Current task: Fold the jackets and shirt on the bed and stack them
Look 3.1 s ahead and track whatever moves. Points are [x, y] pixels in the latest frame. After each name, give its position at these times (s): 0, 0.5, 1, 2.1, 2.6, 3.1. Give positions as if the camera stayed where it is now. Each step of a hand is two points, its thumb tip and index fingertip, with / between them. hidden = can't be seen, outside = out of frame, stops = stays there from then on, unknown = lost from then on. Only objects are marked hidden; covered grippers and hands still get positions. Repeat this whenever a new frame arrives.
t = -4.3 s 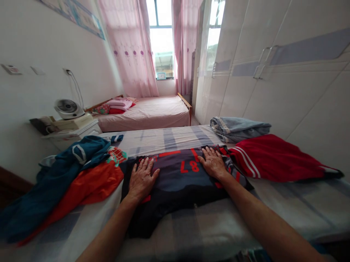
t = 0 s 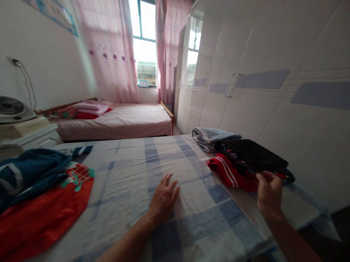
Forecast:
teal varsity jacket with grey sleeves: [30, 173] [30, 173] [30, 173] outside outside [66, 187]
left hand: [177, 187]/[179, 183] [175, 182]/[174, 170] [174, 180]/[174, 173] outside outside [155, 196]/[155, 192]

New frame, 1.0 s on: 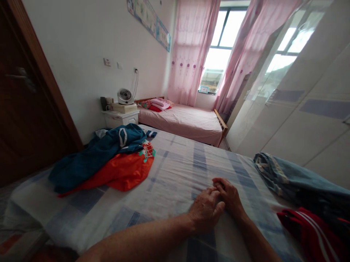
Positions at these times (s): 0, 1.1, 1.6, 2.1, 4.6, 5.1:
teal varsity jacket with grey sleeves: [104, 151] [106, 144] [113, 143] [168, 164] [264, 232] [268, 249]
left hand: [224, 204]/[225, 196] [118, 140]/[115, 139] [111, 135]/[108, 138] [209, 211]/[208, 206] [137, 147]/[141, 146] [175, 212]/[186, 206]

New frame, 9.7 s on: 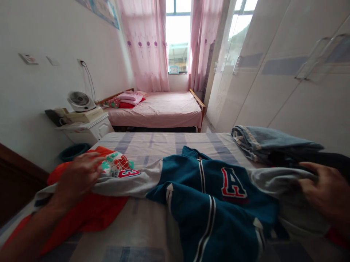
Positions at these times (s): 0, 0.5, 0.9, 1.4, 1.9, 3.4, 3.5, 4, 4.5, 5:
teal varsity jacket with grey sleeves: [211, 204] [208, 198] [179, 165] [178, 169] [177, 153] [178, 135] [177, 105] [179, 175] [181, 189] [180, 180]
left hand: [115, 167]/[118, 163] [138, 161]/[138, 161] [138, 124]/[137, 118] [154, 219]/[159, 203] [158, 167]/[163, 167] [132, 115]/[139, 109] [106, 93]/[116, 83] [117, 201]/[131, 186] [137, 168]/[140, 163] [112, 142]/[113, 138]
right hand: [299, 176]/[295, 158] [247, 165]/[244, 163] [219, 125]/[218, 120] [191, 216]/[183, 198] [181, 175]/[174, 167] [233, 117]/[223, 113] [275, 91]/[260, 78] unknown

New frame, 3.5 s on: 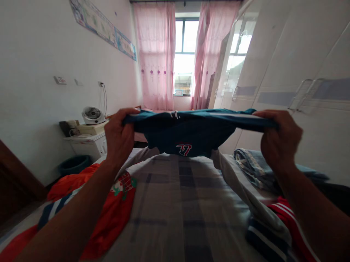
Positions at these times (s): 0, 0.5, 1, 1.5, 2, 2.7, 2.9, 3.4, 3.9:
teal varsity jacket with grey sleeves: [186, 131] [183, 198] [184, 215] [183, 205] [184, 209] [184, 219] [183, 211] [182, 215] hidden
left hand: [130, 120]/[138, 112] [122, 223]/[136, 207] [141, 187]/[144, 182] [120, 158]/[120, 154] [142, 214]/[145, 204] outside/[145, 239] outside/[139, 251] outside [181, 197]/[182, 186]

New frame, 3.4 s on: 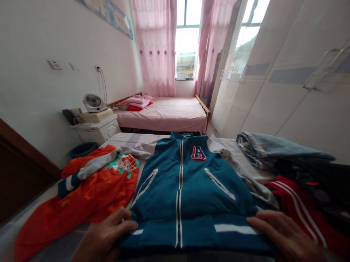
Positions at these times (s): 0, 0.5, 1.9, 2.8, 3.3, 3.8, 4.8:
teal varsity jacket with grey sleeves: [182, 189] hidden [183, 176] [183, 176] [183, 176] [184, 178] [184, 182]
left hand: [119, 242]/[138, 231] [181, 175]/[183, 166] [185, 170]/[185, 161] [185, 170]/[185, 161] [183, 170]/[184, 162] [93, 159]/[88, 167] [168, 210]/[171, 202]

